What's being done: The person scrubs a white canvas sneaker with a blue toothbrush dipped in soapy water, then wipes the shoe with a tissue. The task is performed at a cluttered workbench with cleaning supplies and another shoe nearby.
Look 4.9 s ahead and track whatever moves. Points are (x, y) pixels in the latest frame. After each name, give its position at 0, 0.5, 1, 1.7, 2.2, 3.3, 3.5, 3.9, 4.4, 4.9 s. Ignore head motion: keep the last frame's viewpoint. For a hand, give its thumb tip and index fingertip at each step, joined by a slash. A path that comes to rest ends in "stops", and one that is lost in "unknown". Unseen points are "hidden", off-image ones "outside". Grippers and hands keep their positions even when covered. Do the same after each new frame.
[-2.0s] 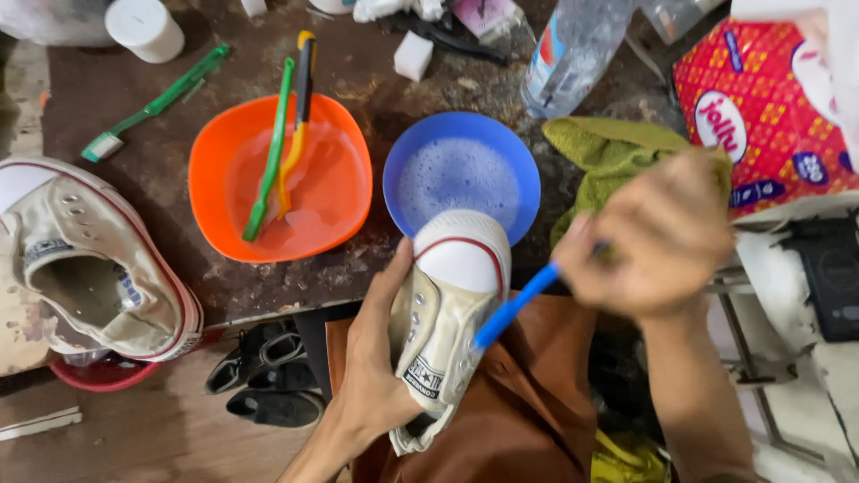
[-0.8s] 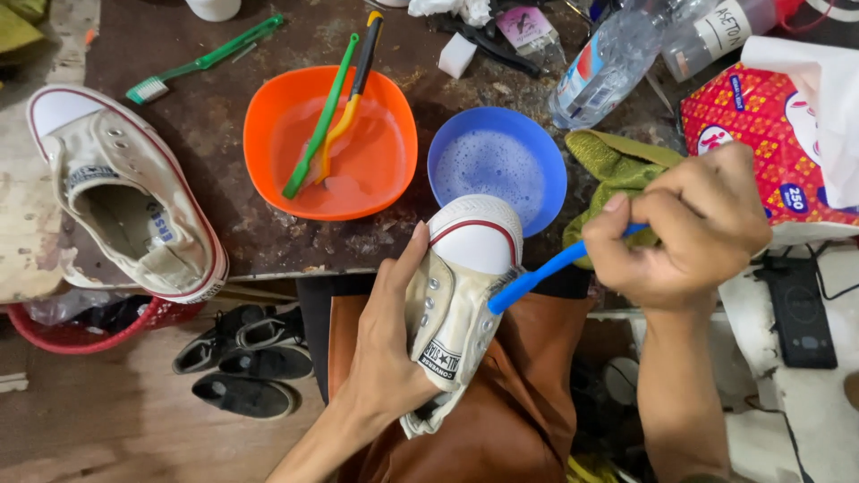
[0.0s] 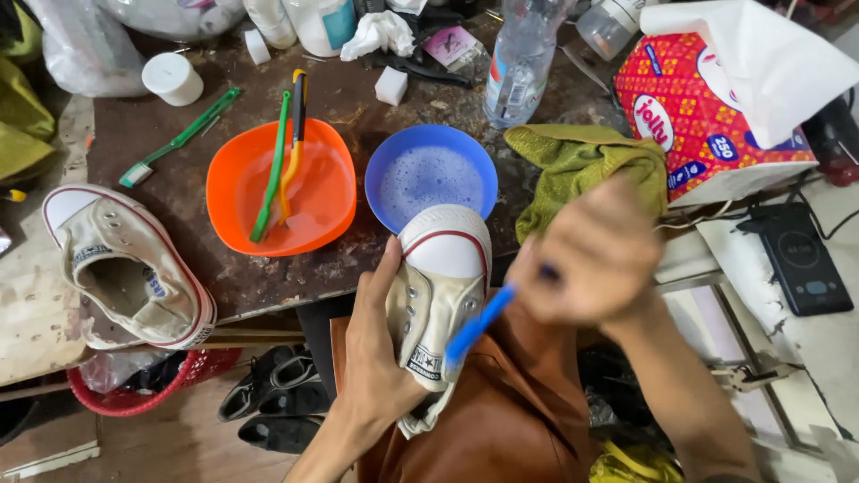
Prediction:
white canvas sneaker: (436, 311) (431, 310) (423, 311) (422, 331) (435, 319) (433, 332) (422, 334) (417, 333) (404, 334) (416, 336)
blue toothbrush: (494, 311) (479, 341) (498, 292) (466, 351) (487, 335) (501, 308) (509, 269) (458, 332) (473, 273) (411, 155)
left hand: (463, 331)/(389, 247) (465, 339)/(379, 242) (451, 332)/(373, 239) (444, 344)/(394, 241) (447, 328)/(408, 232) (457, 349)/(411, 243) (446, 348)/(400, 248) (439, 350)/(382, 251) (426, 346)/(357, 257) (430, 360)/(391, 273)
right hand: (532, 238)/(561, 272) (515, 266)/(547, 296) (541, 215)/(558, 247) (496, 268)/(530, 288) (511, 255)/(539, 277) (540, 230)/(571, 261) (545, 184)/(574, 217) (485, 252)/(524, 279) (502, 194)/(529, 219) (403, 134)/(449, 123)

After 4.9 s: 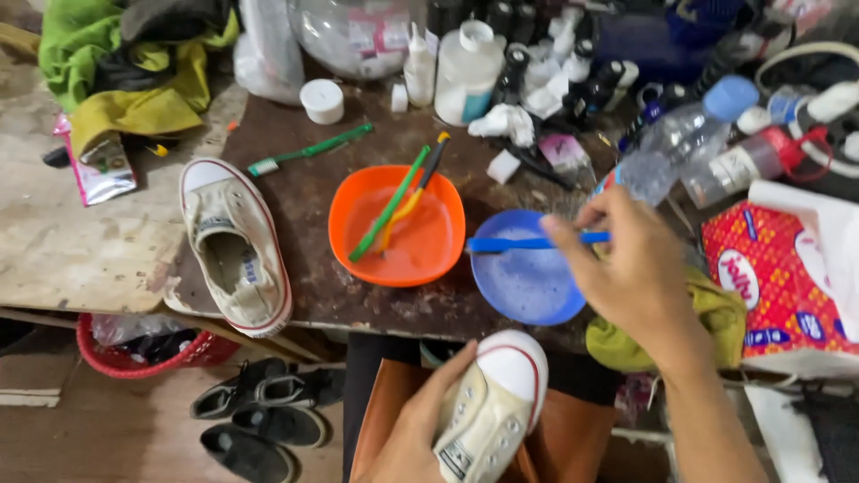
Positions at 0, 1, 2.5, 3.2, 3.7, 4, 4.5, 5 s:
white canvas sneaker: (491, 409) (490, 379) (487, 396) (476, 457) (500, 461) (523, 465) (514, 460) (492, 449)
blue toothbrush: (537, 243) (459, 225) (591, 277) (568, 413) (591, 438) outside (604, 440) (604, 420)
left hand: (508, 439)/(476, 338) (486, 408)/(477, 336) (485, 398)/(461, 344) (511, 462)/(464, 353) (535, 457)/(468, 349) (561, 470)/(473, 347) (547, 467)/(447, 347) (527, 451)/(440, 345)
right hand: (544, 226)/(576, 228) (465, 218)/(513, 218) (630, 251)/(650, 288) (600, 364)/(610, 396) (649, 400)/(651, 438) (669, 444)/outside (685, 402)/(676, 444) (697, 387)/(691, 444)

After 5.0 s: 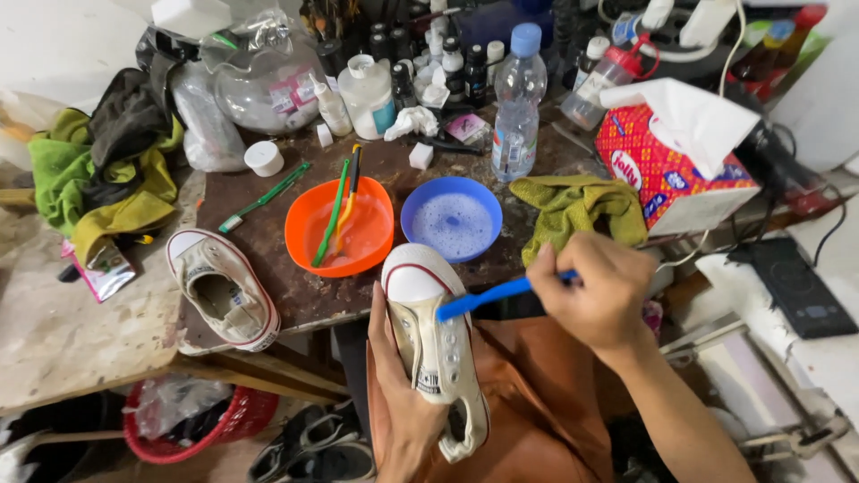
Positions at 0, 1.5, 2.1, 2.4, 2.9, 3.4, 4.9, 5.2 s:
white canvas sneaker: (432, 349) (428, 358) (428, 360) (418, 353) (420, 351) (428, 358) (443, 379) (442, 376)
blue toothbrush: (499, 293) (475, 334) (479, 316) (487, 285) (476, 309) (458, 370) (476, 337) (484, 340)
left hand: (456, 339)/(372, 288) (452, 352)/(384, 281) (450, 346)/(374, 287) (446, 348)/(359, 290) (440, 341)/(366, 283) (451, 355)/(390, 279) (444, 349)/(430, 288) (452, 353)/(428, 286)
right hand: (551, 241)/(564, 285) (514, 273)/(537, 305) (519, 252)/(544, 288) (538, 230)/(555, 278) (515, 255)/(532, 291) (482, 300)/(514, 334) (492, 263)/(524, 282) (497, 280)/(538, 304)

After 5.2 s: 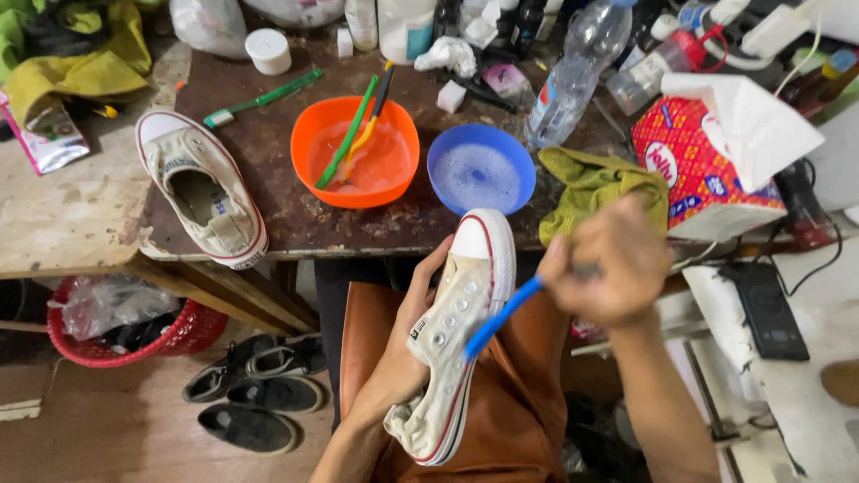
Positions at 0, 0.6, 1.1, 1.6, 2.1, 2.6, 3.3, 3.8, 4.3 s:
white canvas sneaker: (456, 335) (459, 335) (463, 335) (462, 336) (464, 343) (463, 334) (476, 340) (483, 333) (458, 311)
blue toothbrush: (513, 307) (524, 288) (482, 361) (513, 318) (530, 297) (498, 344) (577, 317) (582, 296) (540, 299)
left hand: (475, 314)/(454, 239) (478, 316)/(452, 238) (487, 320)/(457, 236) (483, 329)/(455, 236) (487, 332)/(451, 246) (490, 336)/(437, 245) (497, 335)/(453, 253) (495, 338)/(463, 235) (483, 319)/(422, 232)
right hand: (544, 247)/(578, 281) (585, 222)/(588, 252) (516, 288)/(542, 315) (580, 258)/(582, 277) (583, 230)/(584, 259) (534, 270)/(559, 306) (615, 290)/(611, 312) (593, 284)/(582, 297) (534, 286)/(536, 308)

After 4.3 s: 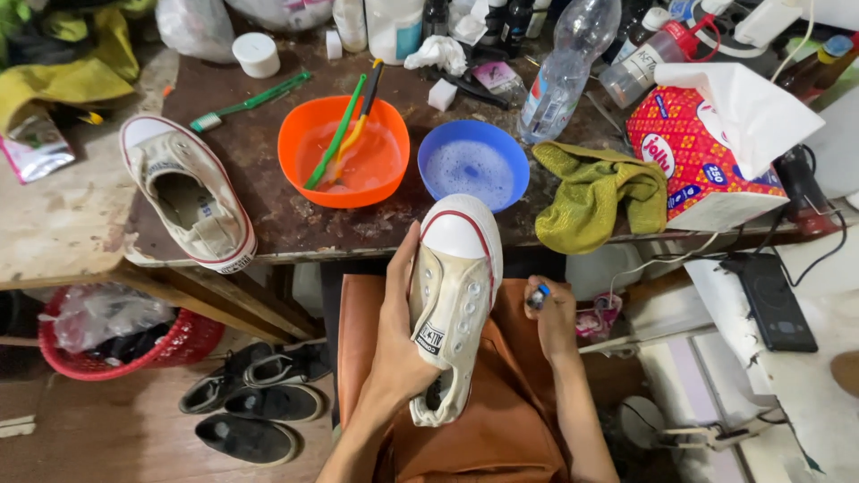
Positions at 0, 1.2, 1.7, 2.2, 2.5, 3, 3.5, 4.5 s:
white canvas sneaker: (452, 306) (449, 308) (461, 330) (459, 324) (457, 315) (459, 321) (463, 325) (456, 302)
blue toothbrush: (540, 294) (499, 310) (516, 304) (513, 297) (520, 275) (480, 231) (385, 147) (427, 119)
left hand: (479, 314)/(413, 226) (476, 328)/(406, 233) (469, 327)/(443, 240) (474, 330)/(440, 234) (474, 319)/(435, 228) (471, 326)/(434, 234) (488, 332)/(448, 240) (480, 312)/(446, 242)
right hand: (533, 281)/(536, 303) (556, 254)/(568, 298) (562, 244)/(578, 277) (555, 231)/(569, 264) (561, 214)/(580, 249) (514, 172)/(542, 209) (414, 96)/(417, 104) (805, 7)/outside

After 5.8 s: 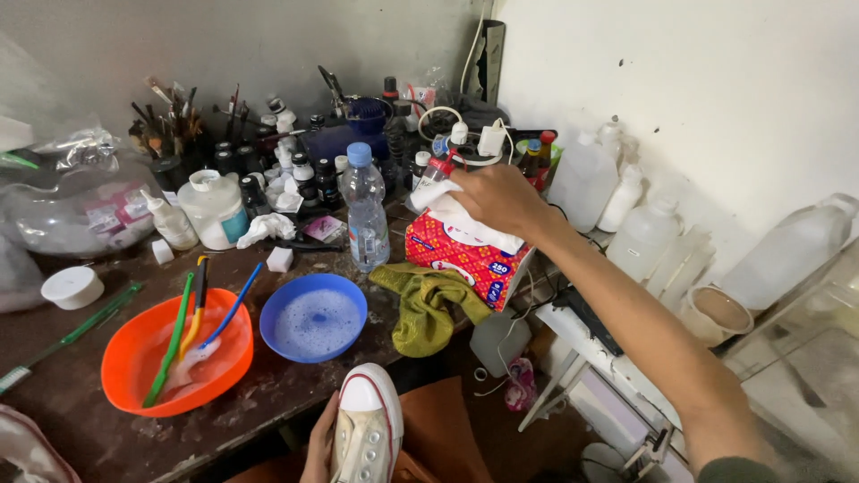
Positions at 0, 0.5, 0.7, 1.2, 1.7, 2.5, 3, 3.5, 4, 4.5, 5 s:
white canvas sneaker: (365, 427) (422, 412) (427, 409) outside (398, 470) (407, 482) (407, 482) (407, 482) (407, 482) outside outside
red Jolly tissue pack: (467, 258) (453, 259) (456, 260) (457, 253) (458, 247) (470, 258) (475, 263) (457, 260) (432, 259) stops
white tissue: (463, 217) (433, 217) (436, 204) (440, 204) (445, 204) (424, 216) (483, 194) (461, 239) (537, 351) (480, 324) hidden
left hand: (349, 436)/(334, 398) (436, 426)/(411, 333) (427, 426)/(420, 327) outside/(409, 423) (405, 467)/(428, 393) (501, 257)/(417, 223) (496, 263)/(416, 216) (482, 263)/(421, 222) (464, 336)/(428, 278) (364, 477)/(357, 457) outside/(349, 459)

